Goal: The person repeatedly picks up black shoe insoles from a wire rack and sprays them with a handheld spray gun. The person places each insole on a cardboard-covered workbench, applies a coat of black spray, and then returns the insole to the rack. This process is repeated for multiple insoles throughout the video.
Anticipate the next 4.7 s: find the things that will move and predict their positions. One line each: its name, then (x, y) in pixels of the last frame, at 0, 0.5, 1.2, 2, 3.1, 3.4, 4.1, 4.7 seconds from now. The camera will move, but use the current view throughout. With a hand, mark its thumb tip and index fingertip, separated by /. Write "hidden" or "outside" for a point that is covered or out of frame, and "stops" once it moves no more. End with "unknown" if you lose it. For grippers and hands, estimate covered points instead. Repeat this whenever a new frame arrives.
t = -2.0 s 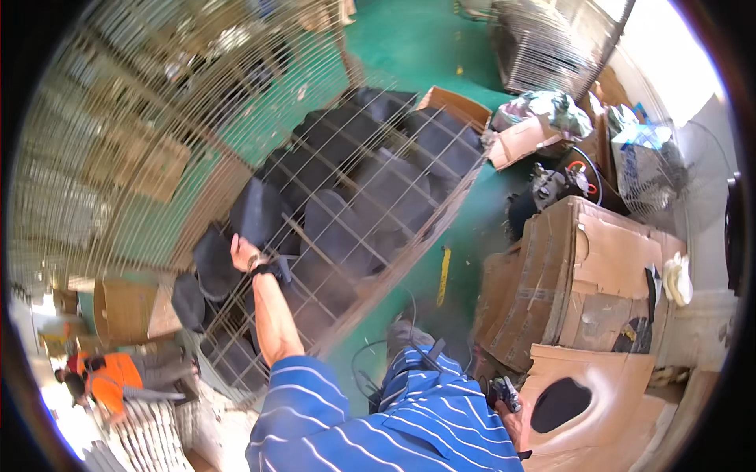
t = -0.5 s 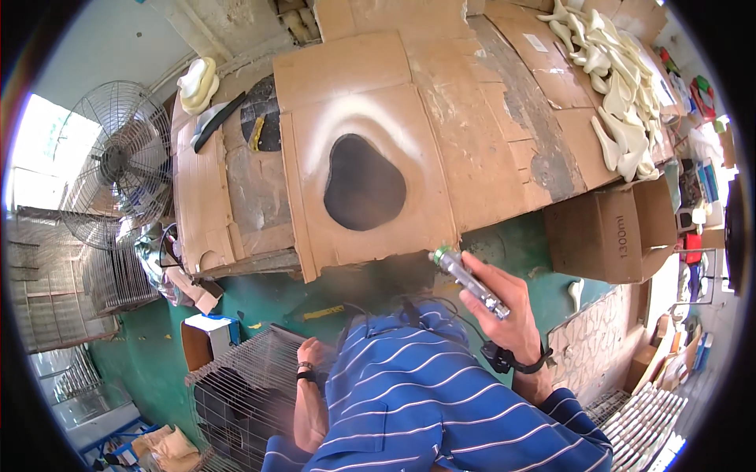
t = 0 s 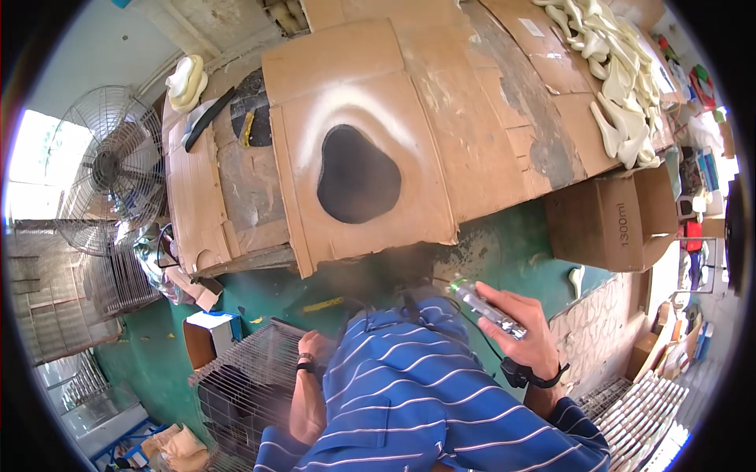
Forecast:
metal spray gun: (486, 308) (496, 285) (526, 277) (494, 271) (419, 272) (331, 325) (291, 347) (343, 315)
black saddle-shaped piece: (357, 177) (357, 177) (358, 177) (354, 159) (212, 380) (219, 466) outside hidden
left hand: (313, 332)/(317, 330) (319, 314)/(317, 309) (337, 216)/(328, 205) (319, 170)/(320, 165) (238, 385)/(214, 368) (247, 464)/(231, 459) outside (289, 468)/outside
right hand: (483, 323)/(482, 284) (490, 301)/(494, 259) (522, 295)/(523, 250) (493, 286)/(493, 248) (429, 284)/(406, 264) (340, 337)/(321, 321) (301, 354)/(285, 343) (352, 327)/(332, 309)

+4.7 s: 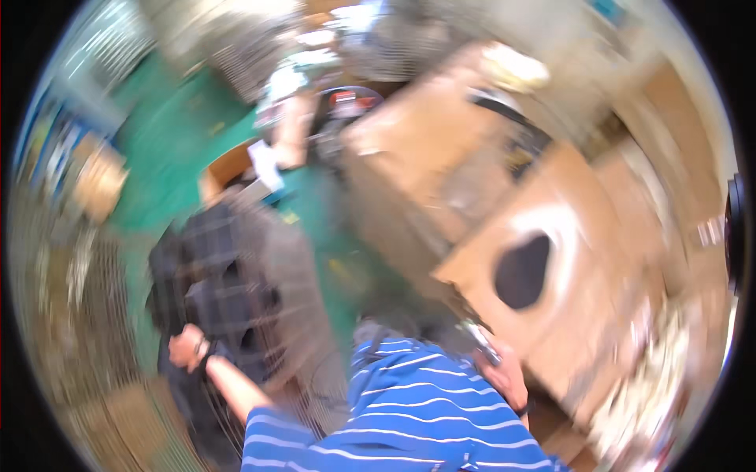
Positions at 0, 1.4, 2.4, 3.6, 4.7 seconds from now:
metal spray gun: (481, 342) (550, 418) (565, 414) (555, 433) (544, 380)
black saddle-shaped piece: (521, 273) (521, 273) (521, 273) (524, 273) (546, 254)
left hand: (186, 338)/(180, 343) (356, 308)/(355, 305) (435, 302)/(434, 297) (483, 269)/(487, 263) (499, 248)/(511, 236)
right hand: (477, 354)/(477, 331) (541, 422)/(559, 405) (553, 421)/(574, 401) (546, 439)/(566, 420) (538, 388)/(548, 368)

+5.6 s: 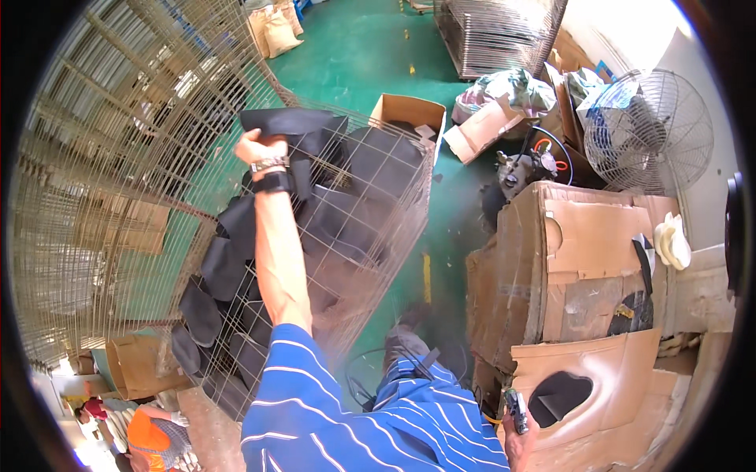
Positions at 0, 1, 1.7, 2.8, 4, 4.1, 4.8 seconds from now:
metal spray gun: (516, 411) (503, 408) outside outside outside outside outside
black saddle-shaped piece: (287, 122) (270, 166) stops
left hand: (255, 130)/(254, 118) (308, 171)/(291, 157) (520, 371)/(527, 365) (534, 393)/(542, 386) (448, 313)/(452, 305) (450, 314)/(453, 306) (480, 340)/(485, 331)
right hand: (505, 415)/(512, 402) (494, 418)/(507, 401) outside outside outside outside outside

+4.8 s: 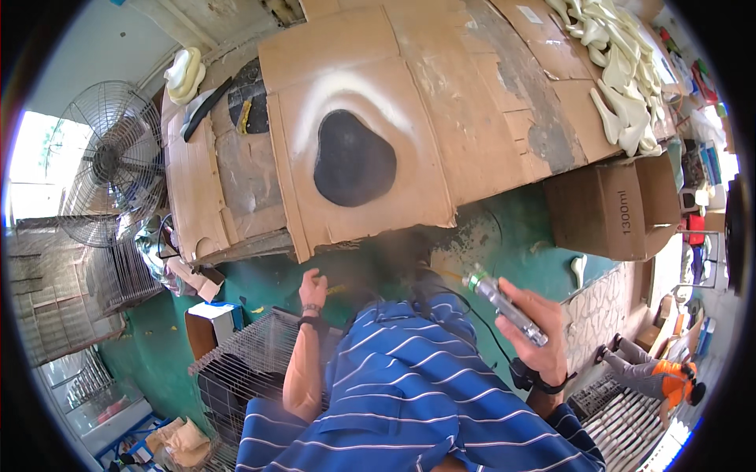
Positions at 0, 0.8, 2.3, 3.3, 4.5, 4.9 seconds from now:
metal spray gun: (506, 308) (509, 282) (404, 245) (364, 274) (479, 290) (471, 279)
black saddle-shaped piece: (353, 162) (356, 159) (169, 400) (227, 436) hidden hidden
left hand: (324, 278)/(317, 272) (327, 192)/(318, 184) (193, 402)/(176, 387) (237, 436)/(256, 450) (325, 310)/(326, 309) (327, 307)/(328, 306)
right hand: (503, 318)/(508, 277) (504, 300)/(508, 256) (417, 257)/(400, 245) (377, 290)/(366, 273) (471, 307)/(475, 262) (466, 295)/(471, 247)

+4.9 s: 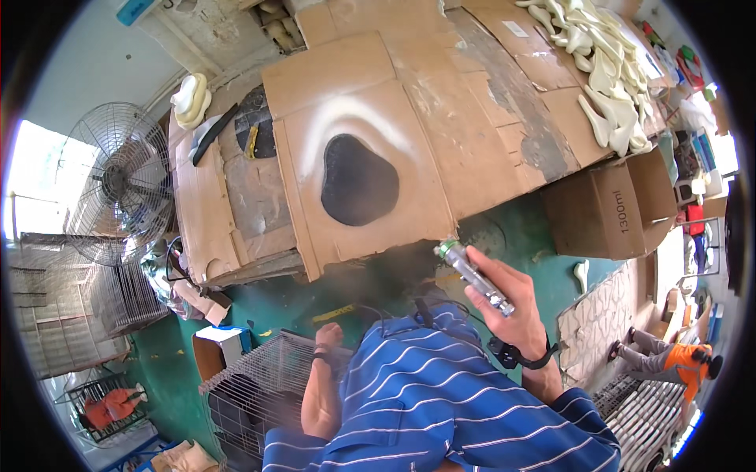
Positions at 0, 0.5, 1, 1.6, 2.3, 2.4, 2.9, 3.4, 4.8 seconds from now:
metal spray gun: (475, 278) (485, 300) (498, 291) (544, 289) (512, 270) (507, 267) (475, 264) (416, 275) (375, 304)
black saddle-shaped piece: (358, 183) (358, 183) (358, 183) (358, 183) (356, 182) (358, 178) (302, 131) (206, 380) (234, 421)
left hand: (337, 325)/(338, 324) (340, 327)/(339, 324) (341, 309)/(339, 305) (337, 216)/(332, 213) (326, 206)/(323, 205) (329, 198)/(328, 197) (266, 153)/(266, 142) (224, 388)/(199, 366) (248, 439)/(264, 450)
right hand: (472, 294)/(472, 249) (484, 315)/(479, 274) (494, 306)/(495, 265) (539, 306)/(541, 266) (510, 286)/(509, 245) (505, 284)/(503, 243) (476, 279)/(467, 241) (425, 288)/(405, 273) (385, 319)/(366, 295)

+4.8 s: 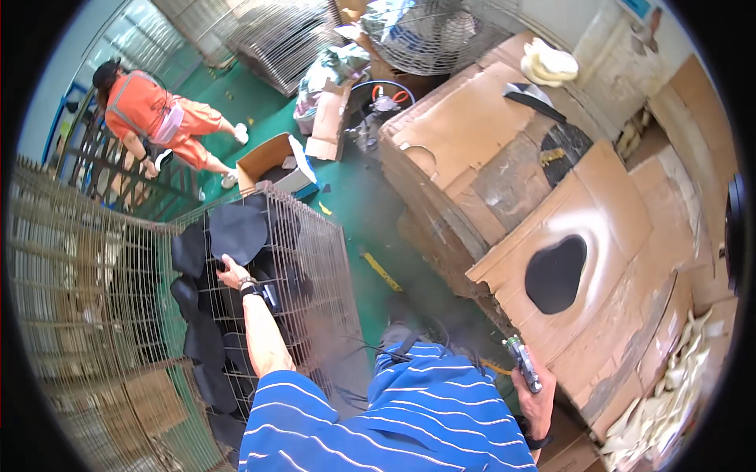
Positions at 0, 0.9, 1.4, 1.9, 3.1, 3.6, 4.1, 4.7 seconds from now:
metal spray gun: (523, 363) (558, 427) (570, 426) (573, 426) (567, 438) (561, 445) (564, 448) (577, 427)
left hand: (223, 253)/(216, 272) (401, 272)/(398, 265) (386, 286)/(385, 285) (406, 286)/(403, 283) (518, 265)/(522, 257) (515, 266)/(518, 258) (515, 265)/(519, 258) (547, 234)/(548, 232)
right hand: (515, 378)/(526, 353) (548, 432)/(572, 414) (561, 429)/(581, 416) (563, 427)/(587, 412) (557, 443)/(578, 427) (551, 456)/(575, 431) (553, 459)/(578, 433) (567, 430)/(591, 415)

